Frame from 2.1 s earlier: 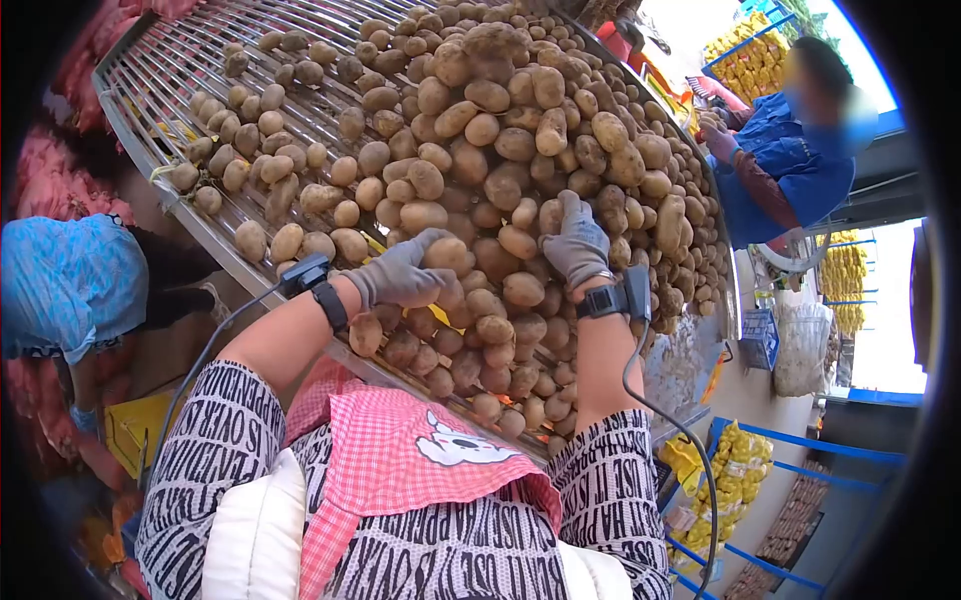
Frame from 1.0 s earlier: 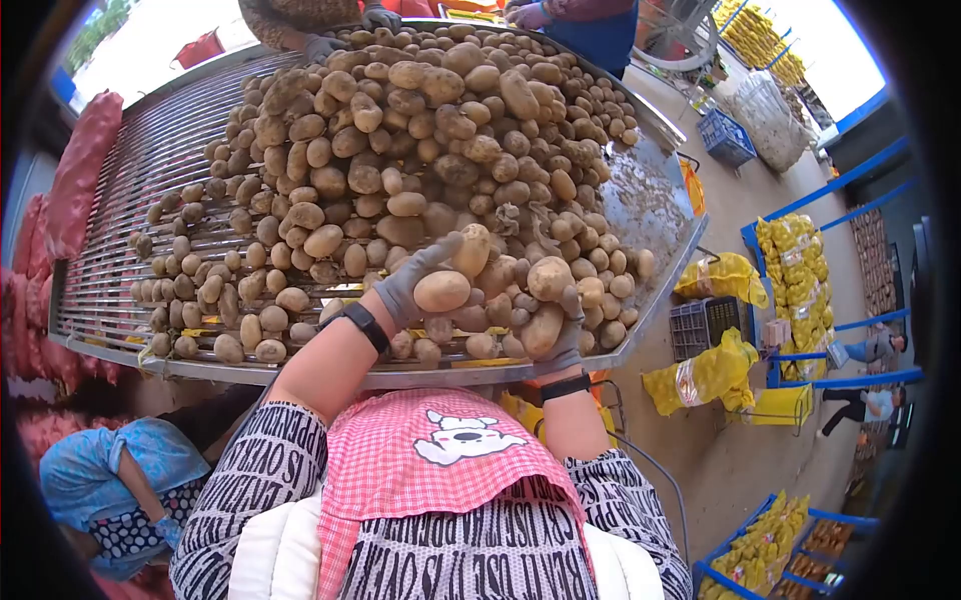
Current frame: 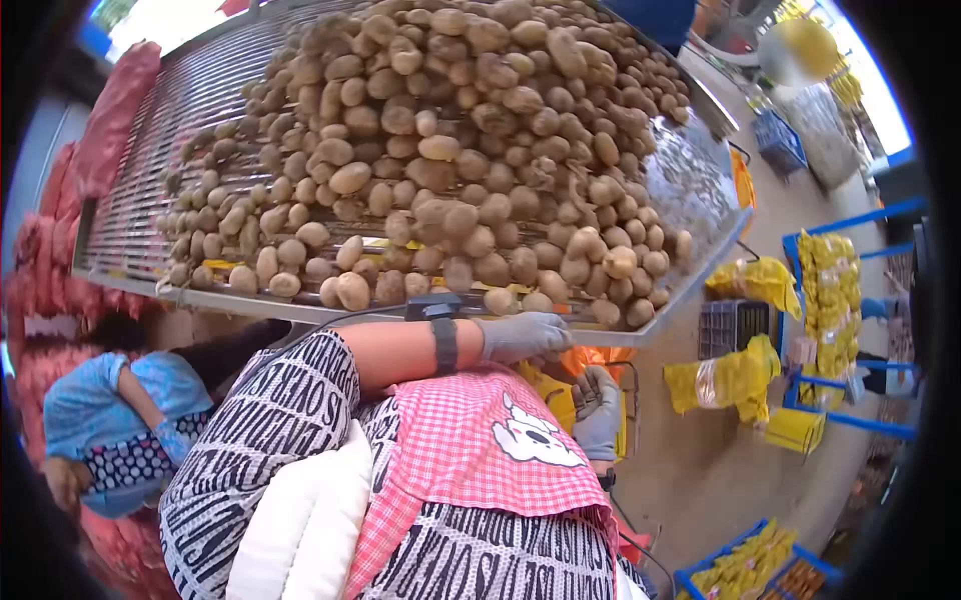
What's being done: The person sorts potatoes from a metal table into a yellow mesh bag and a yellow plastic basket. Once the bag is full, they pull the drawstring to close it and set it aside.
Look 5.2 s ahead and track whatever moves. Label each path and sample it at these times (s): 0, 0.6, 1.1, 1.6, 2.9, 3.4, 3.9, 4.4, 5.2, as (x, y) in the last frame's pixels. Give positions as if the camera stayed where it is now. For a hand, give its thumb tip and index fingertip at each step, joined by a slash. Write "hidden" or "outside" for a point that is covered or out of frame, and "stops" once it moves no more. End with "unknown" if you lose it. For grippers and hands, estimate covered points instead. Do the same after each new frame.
handful of potatoes: hidden hidden (361, 184) (364, 184) (622, 356) (644, 463) hidden hidden hidden
handful of potatoes: hidden hidden (462, 159) (438, 169) (640, 390) (623, 478) hidden hidden hidden
left hand: (575, 343)/(571, 347) (394, 302)/(386, 270) (377, 226)/(376, 207) (383, 207)/(384, 175) (627, 360)/(633, 330) (638, 454)/(635, 444) (531, 281)/(540, 276) (389, 132)/(391, 118) (430, 21)/(415, 21)
right hand: (606, 377)/(592, 367) (448, 225)/(439, 221) (456, 179)/(471, 149) (435, 201)/(444, 154) (665, 400)/(646, 364) (644, 491)/(628, 475) (655, 353)/(645, 339) (488, 150)/(485, 140) (451, 29)/(463, 31)

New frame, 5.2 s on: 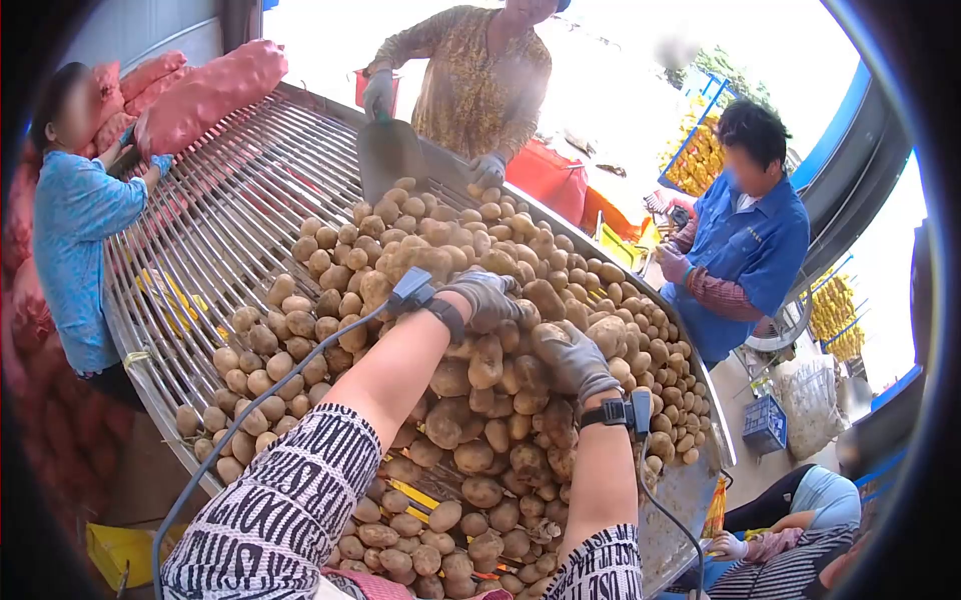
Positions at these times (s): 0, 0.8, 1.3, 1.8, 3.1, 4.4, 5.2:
large round potato: (602, 335) (602, 335) (602, 335) (602, 335) outside hidden hidden
oblong blemished potato: hidden (540, 454) (569, 519) outside outside outside outside
left hand: (526, 313)/(512, 286) (502, 434)/(481, 395) (452, 507)/(452, 484) (506, 537)/(518, 513) outside outside outside
right hand: (540, 334)/(549, 328) (530, 470)/(551, 434) (553, 529)/(575, 502) outside outside unknown

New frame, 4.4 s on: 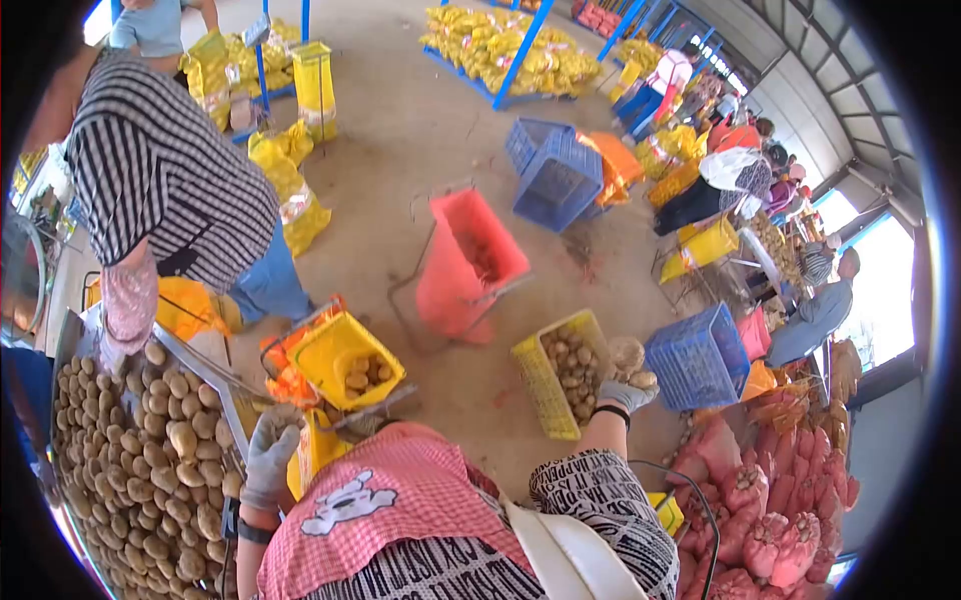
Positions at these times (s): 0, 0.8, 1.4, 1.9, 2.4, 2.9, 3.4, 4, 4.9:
oblong blemished potato: (281, 418) (256, 433) (206, 497) (341, 377) hidden hidden hidden hidden hidden
handful of potatoes: hidden hidden hidden hidden hidden outside outside outside (199, 433)
handful of potatoes: hidden hidden hidden hidden hidden (187, 536) (189, 578) (182, 567) (269, 402)
left hand: (295, 432)/(296, 412) (263, 436)/(247, 414) (235, 501)/(172, 488) (242, 565)/(233, 557) (270, 591)/(261, 585) outside outside outside (179, 426)/(201, 400)
right hand: (650, 378)/(642, 366) (277, 437)/(266, 424) (211, 502)/(197, 498) (333, 365)/(332, 368) (233, 520)/(236, 520) (203, 549)/(190, 540) (185, 587)/(171, 574) (189, 573)/(174, 564) (263, 384)/(249, 378)

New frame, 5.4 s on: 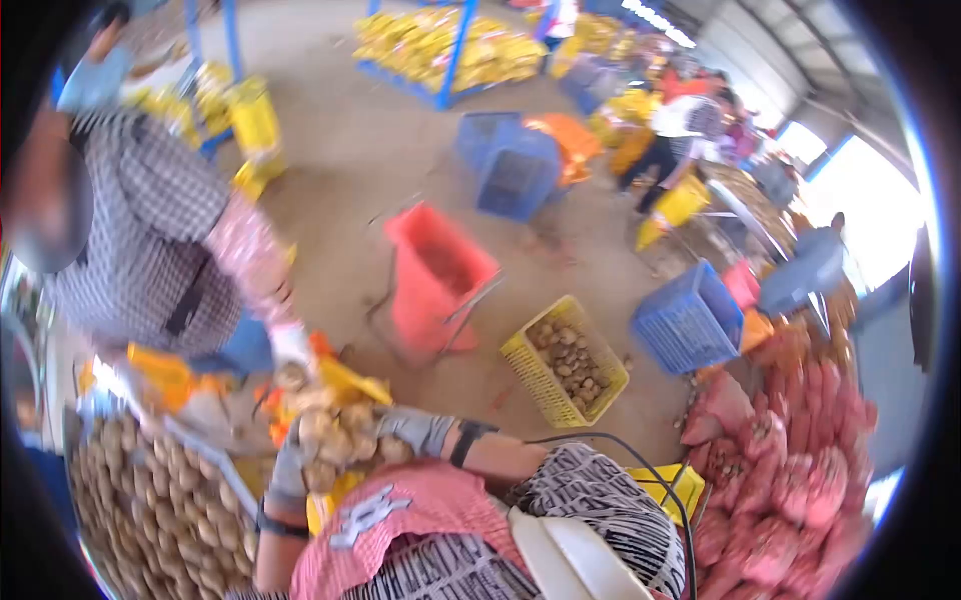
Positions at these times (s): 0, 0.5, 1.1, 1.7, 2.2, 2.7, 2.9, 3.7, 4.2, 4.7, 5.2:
handful of potatoes: (368, 438) (373, 415) hidden hidden hidden hidden hidden hidden hidden hidden hidden
left hand: (311, 436)/(325, 409) (294, 416)/(312, 415) (291, 477)/(292, 466) outside outside outside unknown
right hand: (366, 427)/(355, 420) (368, 405)/(361, 411) (353, 418)/(338, 405) outside outside outside outside outside outside outside outside

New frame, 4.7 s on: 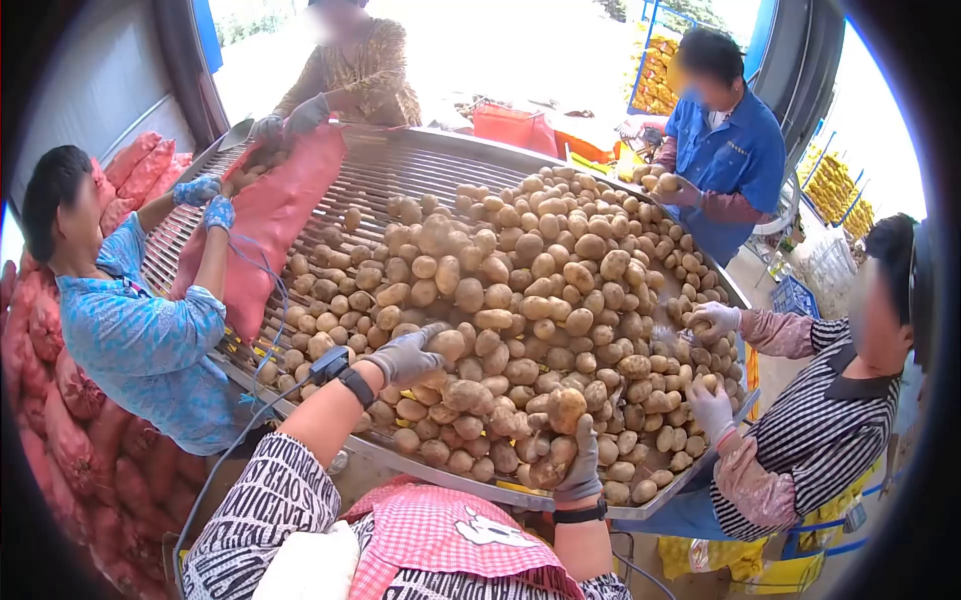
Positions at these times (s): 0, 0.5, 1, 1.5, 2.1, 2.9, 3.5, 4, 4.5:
pair of large potatoes: (443, 348) (459, 367) (406, 347) (519, 416) (630, 549) hidden hidden hidden hidden
pair of muddy potatoes: (560, 435) (550, 472) (545, 471) (591, 512) outside hidden hidden hidden hidden
pair of small potatoes: hidden hidden hidden hidden hidden hidden (453, 391) (470, 411) (487, 311)
left hand: (440, 362)/(442, 325) (451, 364)/(455, 339) (421, 364)/(414, 334) (518, 398)/(553, 401) (650, 546)/(643, 560) (529, 466)/(521, 471) (392, 395)/(396, 385) (437, 288)/(432, 249) (436, 314)/(456, 288)
right hand: (590, 415)/(548, 404) (587, 453)/(545, 446) (571, 453)/(538, 452) (630, 500)/(598, 477) outside/(627, 587) (609, 465)/(584, 483) (453, 409)/(452, 371) (457, 416)/(475, 393) (479, 306)/(492, 290)

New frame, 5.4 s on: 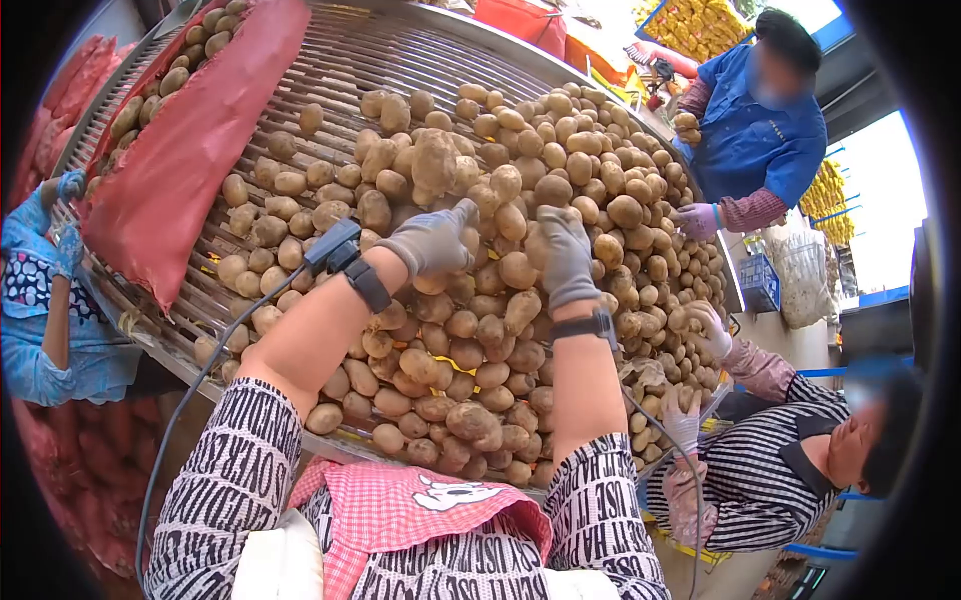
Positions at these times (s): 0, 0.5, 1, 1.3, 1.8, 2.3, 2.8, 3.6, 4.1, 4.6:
handful of smooth potatoes: (447, 258) (434, 260) (516, 305) (556, 320) (615, 541) hidden hidden hidden hidden hidden
pair of small potatoes: (539, 244) (513, 262) (602, 432) (577, 534) (554, 580) hidden hidden hidden hidden hidden
oval brown potato: hidden hidden hidden hidden hidden hidden hidden (600, 358) (622, 398) (595, 350)
round tan potato: hidden hidden hidden hidden hidden hidden hidden hidden (525, 365) (537, 385)
left hand: (466, 262)/(468, 216) (443, 268)/(428, 224) (545, 289)/(544, 297) (592, 296)/(570, 312) (646, 513)/(628, 543) (602, 521)/(615, 510) (500, 389)/(508, 367) (517, 371)/(515, 337) (536, 383)/(528, 338) (536, 406)/(536, 372)
right hand: (559, 214)/(551, 204) (499, 261)/(508, 225) (631, 427)/(615, 400) (601, 530)/(592, 510) (576, 580)/(567, 563) (595, 558)/(584, 548) (576, 401)/(578, 385) (589, 369)/(611, 347) (655, 391)/(637, 382) (596, 343)/(596, 322)

